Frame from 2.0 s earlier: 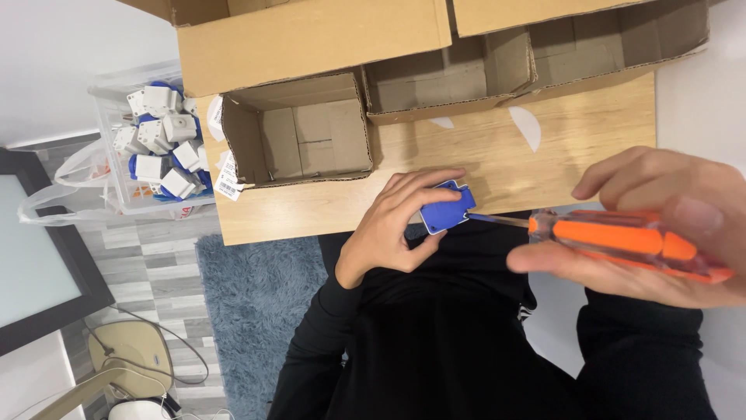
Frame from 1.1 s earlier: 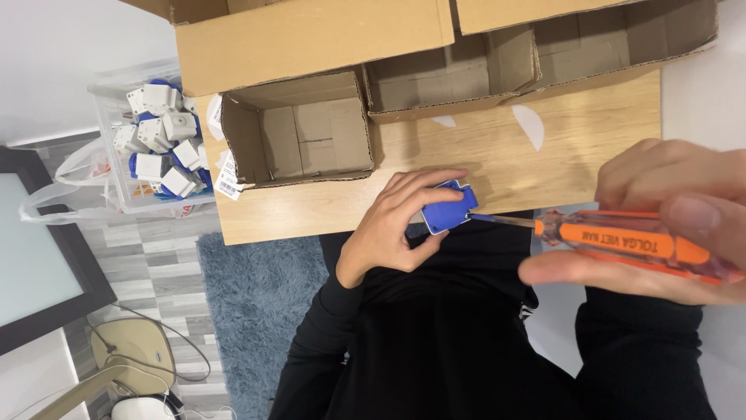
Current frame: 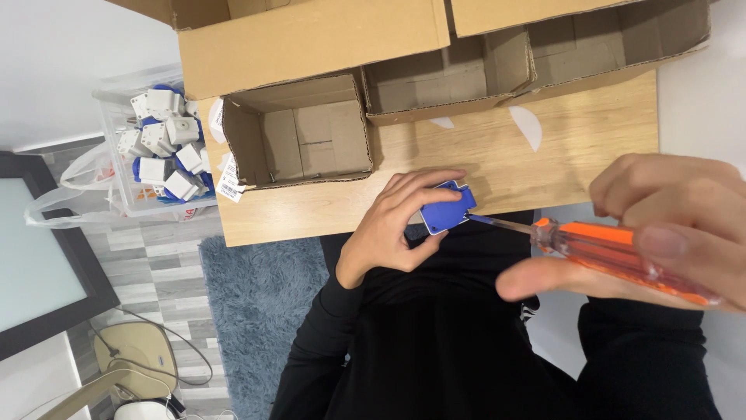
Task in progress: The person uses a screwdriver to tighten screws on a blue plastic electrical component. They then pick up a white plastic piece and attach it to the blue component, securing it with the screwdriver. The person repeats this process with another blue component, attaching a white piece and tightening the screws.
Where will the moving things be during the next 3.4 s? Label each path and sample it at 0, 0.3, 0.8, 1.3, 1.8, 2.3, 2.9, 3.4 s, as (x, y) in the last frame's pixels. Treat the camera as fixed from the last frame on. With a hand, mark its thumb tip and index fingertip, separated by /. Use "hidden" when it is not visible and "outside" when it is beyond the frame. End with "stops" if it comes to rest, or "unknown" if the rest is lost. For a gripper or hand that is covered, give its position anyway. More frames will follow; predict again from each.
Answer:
orange-handled screwdriver: (571, 240) (574, 249) (563, 244) (559, 248) (549, 238) (550, 242) (556, 232) (549, 235)
left hand: (441, 231)/(460, 198) (443, 230)/(460, 198) (445, 231)/(460, 198) (446, 229)/(460, 197) (447, 230)/(461, 196) (449, 227)/(462, 196) (460, 232)/(465, 195) (461, 231)/(465, 194)
right hand: (593, 282)/(655, 260) (626, 268)/(553, 229) (577, 283)/(616, 257) (623, 273)/(539, 221) (563, 263)/(574, 235) (611, 241)/(514, 214) (508, 265)/(585, 216) (596, 259)/(552, 231)

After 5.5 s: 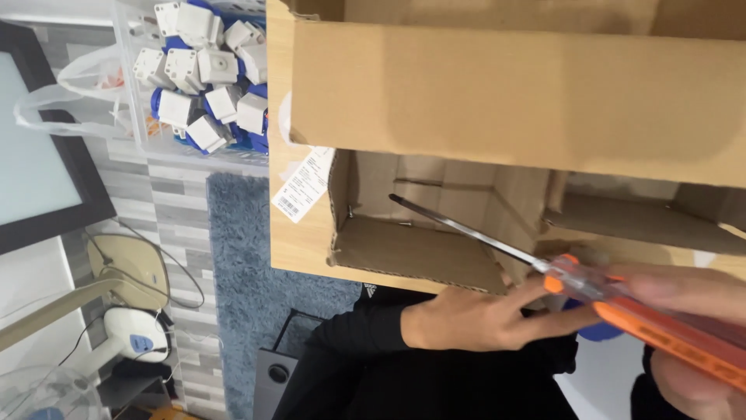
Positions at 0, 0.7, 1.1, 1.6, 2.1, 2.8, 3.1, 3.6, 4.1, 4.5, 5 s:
orange-handled screwdriver: (589, 287) (520, 278) (740, 330) outside outside outside outside outside outside outside outside
blue and white electrical socket: (594, 320) (590, 321) (587, 321) (587, 321) (587, 321) (587, 321) (587, 321) (587, 321) (586, 323) (577, 321) (573, 327)
small metal screw: hidden (356, 224) (465, 206) (497, 377) (505, 411) (500, 387) (496, 388) (505, 387) outside outside outside
left hand: (545, 295)/(598, 305) (577, 353)/(573, 317) (499, 385)/(497, 363) (488, 396)/(496, 367) (495, 401)/(499, 402) (491, 398)/(491, 408) (493, 390)/(490, 403) outside (574, 361)/(648, 363) (553, 351)/(630, 347) (565, 362)/(625, 344)
right hand: (697, 341)/(623, 278) (567, 329)/(569, 289) outside outside outside outside outside outside outside outside outside

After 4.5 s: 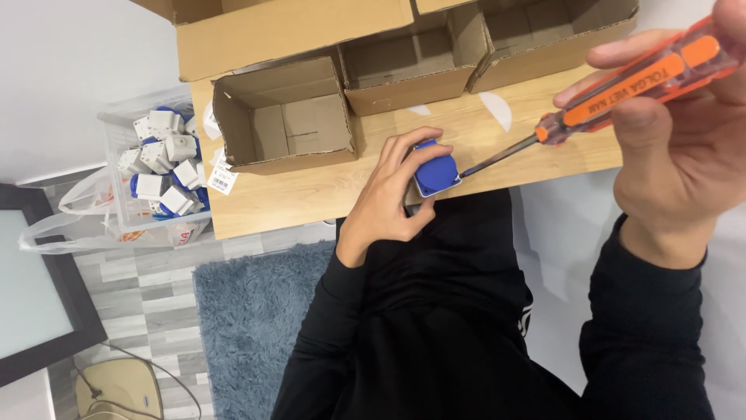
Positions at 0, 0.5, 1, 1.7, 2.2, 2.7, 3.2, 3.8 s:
orange-handled screwdriver: (574, 119) (545, 125) (544, 123) (545, 147) (553, 133) (541, 142) (543, 126) (536, 134)
right hand: (641, 89)/(717, 1) (582, 114)/(654, 29) (497, 127)/(606, 26) (571, 157)/(597, 58) (489, 146)/(590, 47) (563, 152)/(588, 52) (484, 132)/(576, 42) (545, 160)/(576, 49)

